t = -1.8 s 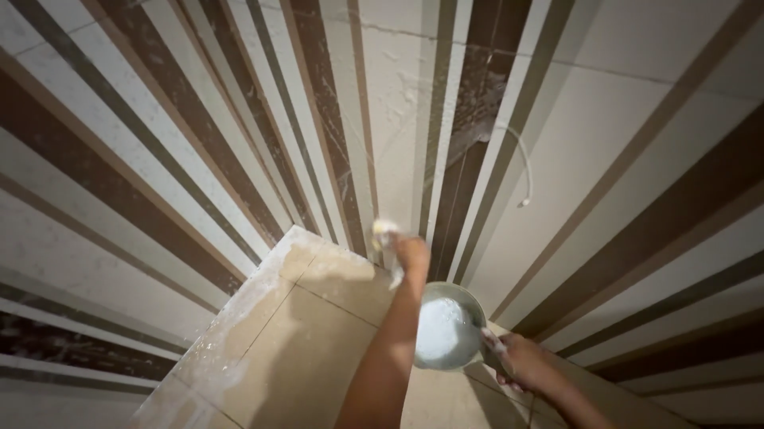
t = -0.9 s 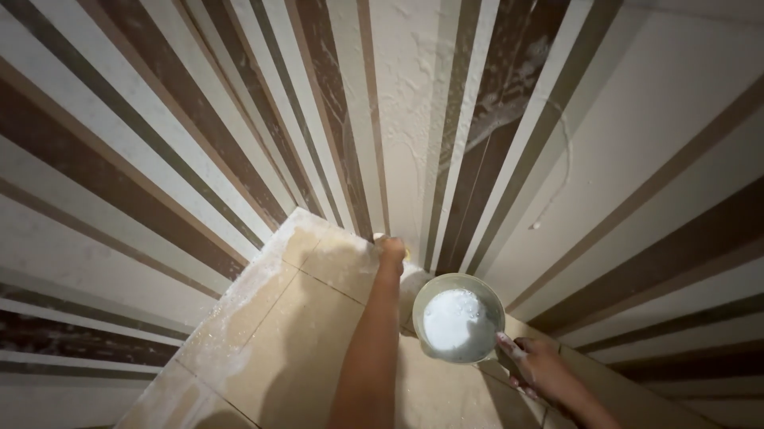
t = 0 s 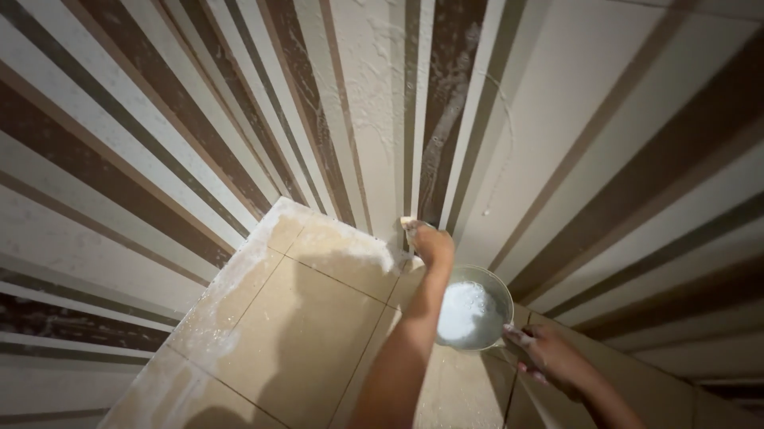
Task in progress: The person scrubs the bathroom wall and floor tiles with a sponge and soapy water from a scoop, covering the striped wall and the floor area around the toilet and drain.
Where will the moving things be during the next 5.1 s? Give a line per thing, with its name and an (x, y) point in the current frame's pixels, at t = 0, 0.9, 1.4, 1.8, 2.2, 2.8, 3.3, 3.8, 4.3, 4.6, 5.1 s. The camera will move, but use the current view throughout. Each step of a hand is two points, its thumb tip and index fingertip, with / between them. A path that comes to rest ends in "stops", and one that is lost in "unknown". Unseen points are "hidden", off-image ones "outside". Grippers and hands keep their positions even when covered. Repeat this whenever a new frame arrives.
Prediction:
yellow sponge: (411, 229) (410, 240) (456, 206) (484, 184) (498, 311) (596, 77) (528, 195) (646, 25) (676, 5) (599, 223) (642, 192)
gray-green plastic water scoop with handle: (473, 309) (485, 314) (489, 317) (494, 316) (496, 319) (505, 311) (541, 340) (581, 364) (561, 360) (546, 347) (546, 365)
left hand: (437, 229)/(429, 221) (432, 247)/(413, 232) (461, 199)/(440, 183) (505, 200)/(475, 180) (497, 331)/(494, 304) (585, 118)/(586, 57) (492, 207)/(523, 210) (592, 102)/(659, 34) (622, 127)/(699, 55) (550, 247)/(603, 242) (590, 220)/(648, 217)
right hand: (507, 329)/(510, 347) (521, 336)/(524, 355) (532, 340)/(531, 356) (533, 340)/(534, 361) (534, 344)/(534, 364) (555, 334)/(546, 347) (600, 370)/(597, 389) (656, 391)/(652, 401) (629, 377)/(623, 386) (603, 382)/(605, 397) (602, 398)/(595, 408)

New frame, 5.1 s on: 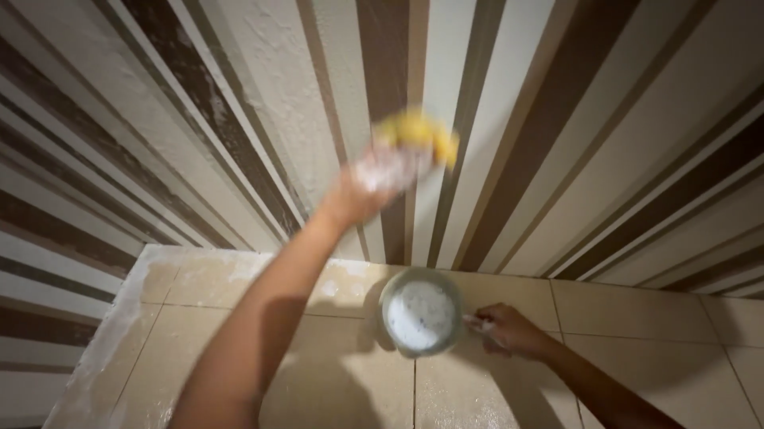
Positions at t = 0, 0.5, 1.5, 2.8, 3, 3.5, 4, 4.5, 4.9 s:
yellow sponge: (417, 137) (386, 16) (356, 181) (401, 325) (408, 328) (416, 283) (459, 1) outside (478, 134)
gray-green plastic water scoop with handle: (423, 312) (427, 329) stops
left hand: (393, 173)/(425, 156) (404, 95)/(397, 60) (363, 207)/(360, 178) (392, 345)/(382, 328) (396, 343)/(385, 327) (416, 356)/(384, 322) (417, 359)/(392, 313) (412, 362)/(396, 316) (414, 375)/(403, 330)
right hand: (470, 321)/(472, 332) (468, 329)/(478, 350) (456, 288)/(454, 280) (407, 327)/(409, 309) (407, 333)/(415, 311) (427, 277)/(425, 268) (487, 24)/(459, 5) outside (488, 171)/(467, 150)

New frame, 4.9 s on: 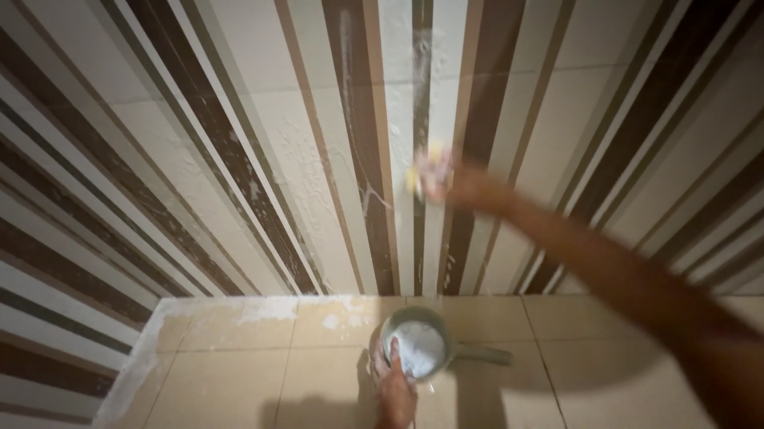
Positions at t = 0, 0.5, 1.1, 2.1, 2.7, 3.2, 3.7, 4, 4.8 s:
yellow sponge: (426, 173) (433, 214) (475, 107) (436, 139) (385, 252) (379, 285) (399, 240) (407, 258) (403, 331)
left hand: (407, 377)/(394, 337) (413, 372)/(395, 339) (440, 329)/(434, 292) (416, 360)/(410, 342) (404, 370)/(399, 348) (402, 367)/(399, 344) (400, 361)/(385, 330) (412, 360)/(412, 344) (415, 347)/(407, 329)
right hand: (437, 197)/(420, 184) (439, 234)/(424, 216) (495, 121)/(493, 95) (448, 160)/(430, 139) (405, 260)/(381, 255) (395, 298)/(375, 291) (423, 252)/(397, 245) (428, 268)/(406, 264) (439, 339)/(449, 315)

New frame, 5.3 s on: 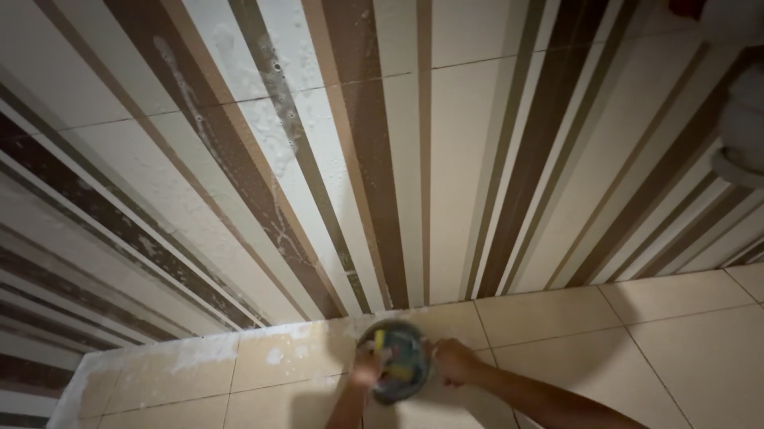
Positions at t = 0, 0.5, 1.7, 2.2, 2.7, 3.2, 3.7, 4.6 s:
yellow sponge: (380, 346) (399, 73) (465, 187) (465, 267) (435, 112) (414, 268) (389, 353) (240, 411)
gray-green plastic water scoop with handle: (395, 361) (418, 349) (418, 348) (418, 348) (418, 348) (418, 348) (405, 350) (280, 407)
left hand: (385, 351)/(370, 333) (391, 105)/(415, 70) (445, 210)/(480, 195) (450, 286)/(479, 276) (412, 147)/(449, 134) (395, 298)/(415, 279) (409, 368)/(415, 356) (261, 415)/(253, 409)
right hand: (423, 344)/(430, 366) (445, 339)/(457, 334) (475, 263)/(457, 270) (484, 275)/(465, 274) (450, 251)/(451, 252) (438, 288)/(436, 285) (434, 349)/(448, 364) (309, 384)/(334, 417)

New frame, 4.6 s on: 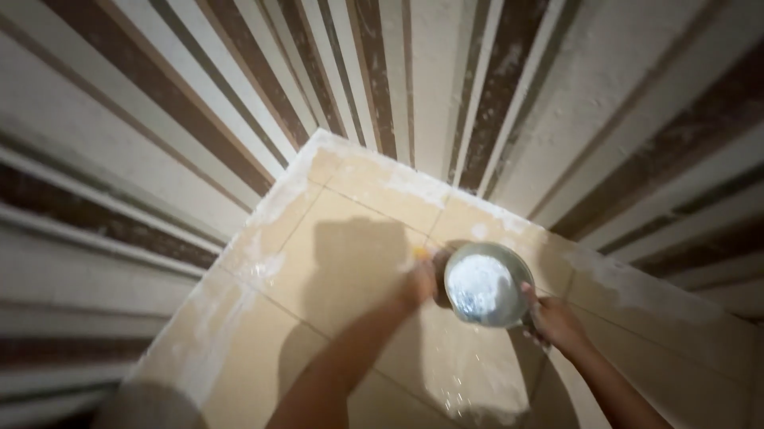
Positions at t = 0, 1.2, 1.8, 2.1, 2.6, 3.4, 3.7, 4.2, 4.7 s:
yellow sponge: (421, 255) (350, 177) (317, 157) (320, 159) (329, 210) (280, 237) (420, 232) (442, 223) (503, 229)
gray-green plastic water scoop with handle: (489, 285) (440, 248) (438, 234) (443, 232) (436, 222) (462, 249) (489, 262) (538, 284) (605, 309)
left hand: (438, 271)/(433, 261) (357, 200)/(359, 187) (341, 172)/(330, 160) (353, 186)/(346, 171) (338, 233)/(332, 217) (311, 243)/(303, 231) (403, 237)/(403, 225) (436, 236)/(436, 227) (506, 252)/(508, 241)
right hand: (527, 284)/(529, 326) (425, 273)/(425, 257) (429, 258)/(426, 248) (434, 259)/(433, 251) (429, 252)/(426, 242) (459, 280)/(442, 263) (471, 291)/(466, 278) (514, 312)/(498, 289) (564, 329)/(556, 319)

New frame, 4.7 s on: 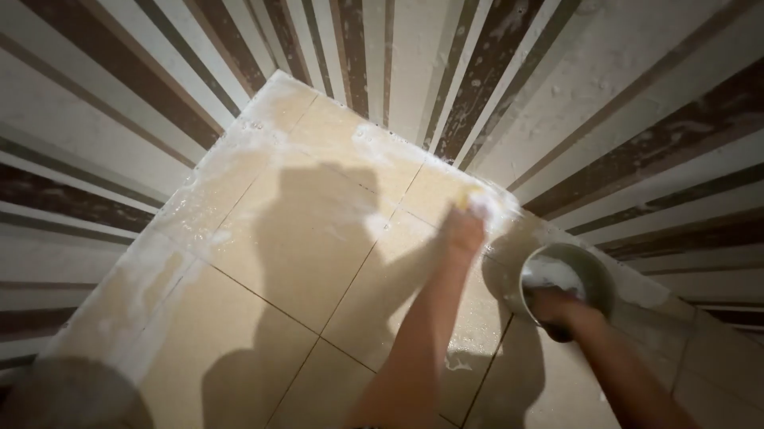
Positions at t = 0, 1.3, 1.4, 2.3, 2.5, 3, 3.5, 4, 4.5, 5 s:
yellow sponge: (476, 201) (433, 279) (414, 262) (293, 239) (359, 247) (299, 226) (344, 169) (333, 189) (204, 281) (219, 328)
gray-green plastic water scoop with handle: (567, 287) (514, 257) (513, 248) (453, 223) (447, 222) (448, 219) (457, 225) (455, 227) (453, 223) (443, 234)
left hand: (477, 225)/(480, 214) (422, 273)/(426, 253) (406, 265)/(409, 246) (318, 259)/(312, 239) (364, 272)/(361, 254) (318, 252)/(313, 238) (361, 195)/(363, 184) (337, 220)/(329, 203) (235, 289)/(218, 275) (243, 325)/(240, 321)
right hand: (524, 304)/(518, 293) (491, 286)/(479, 277) (487, 274)/(483, 271) (435, 261)/(431, 256) (427, 257)/(420, 249) (425, 250)/(422, 245) (434, 249)/(429, 247) (434, 255)/(423, 252) (437, 252)/(429, 241) (457, 228)/(444, 216)

